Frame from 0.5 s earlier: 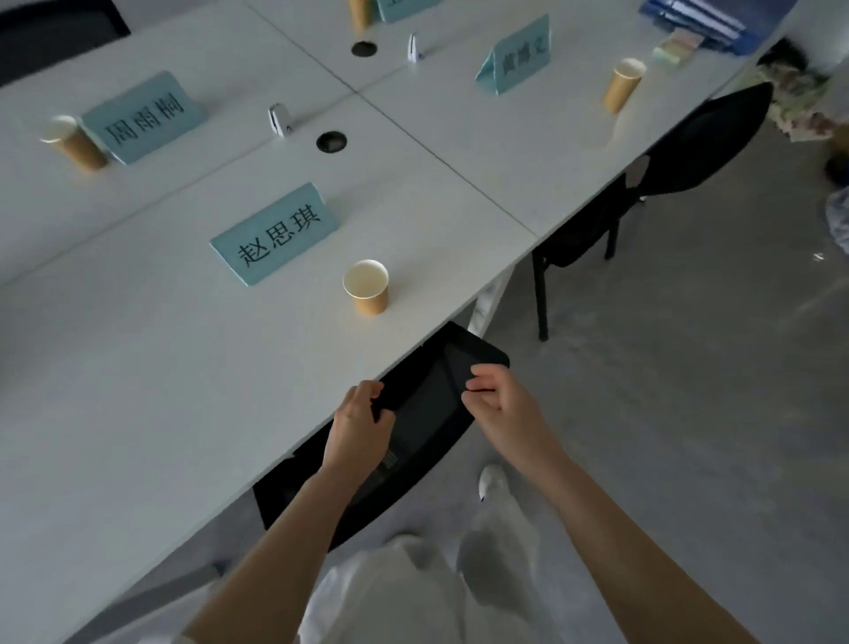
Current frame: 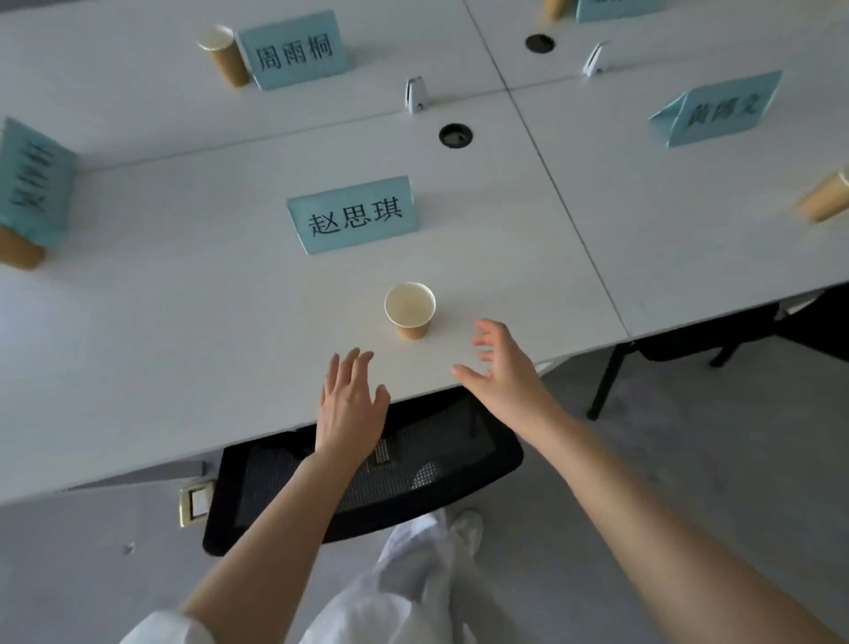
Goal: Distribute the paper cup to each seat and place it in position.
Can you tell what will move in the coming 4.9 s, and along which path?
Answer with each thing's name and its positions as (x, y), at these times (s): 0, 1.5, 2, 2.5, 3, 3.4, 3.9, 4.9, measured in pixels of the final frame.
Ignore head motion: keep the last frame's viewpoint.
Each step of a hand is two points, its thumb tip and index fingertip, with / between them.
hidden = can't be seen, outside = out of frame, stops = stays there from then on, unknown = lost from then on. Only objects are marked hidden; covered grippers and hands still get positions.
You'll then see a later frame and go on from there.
tan paper cup: (411, 309) (438, 202) (439, 189) (430, 205) stops
tan paper cup: (826, 197) (826, 197) (826, 197) (826, 197) (826, 197) (826, 197) (826, 197) (829, 123)
left hand: (377, 385)/(365, 351) (390, 305)/(370, 279) (390, 304)/(371, 278) (389, 305)/(370, 278) (504, 305)/(492, 283) (708, 342)/(699, 328) (791, 263)/(768, 255) (794, 214)/(743, 192)
right hand: (451, 366)/(474, 323) (432, 213)/(450, 187) (424, 208)/(444, 175) (448, 247)/(467, 216) (604, 304)/(605, 289) (845, 346)/(841, 324) outside (828, 130)/(843, 108)

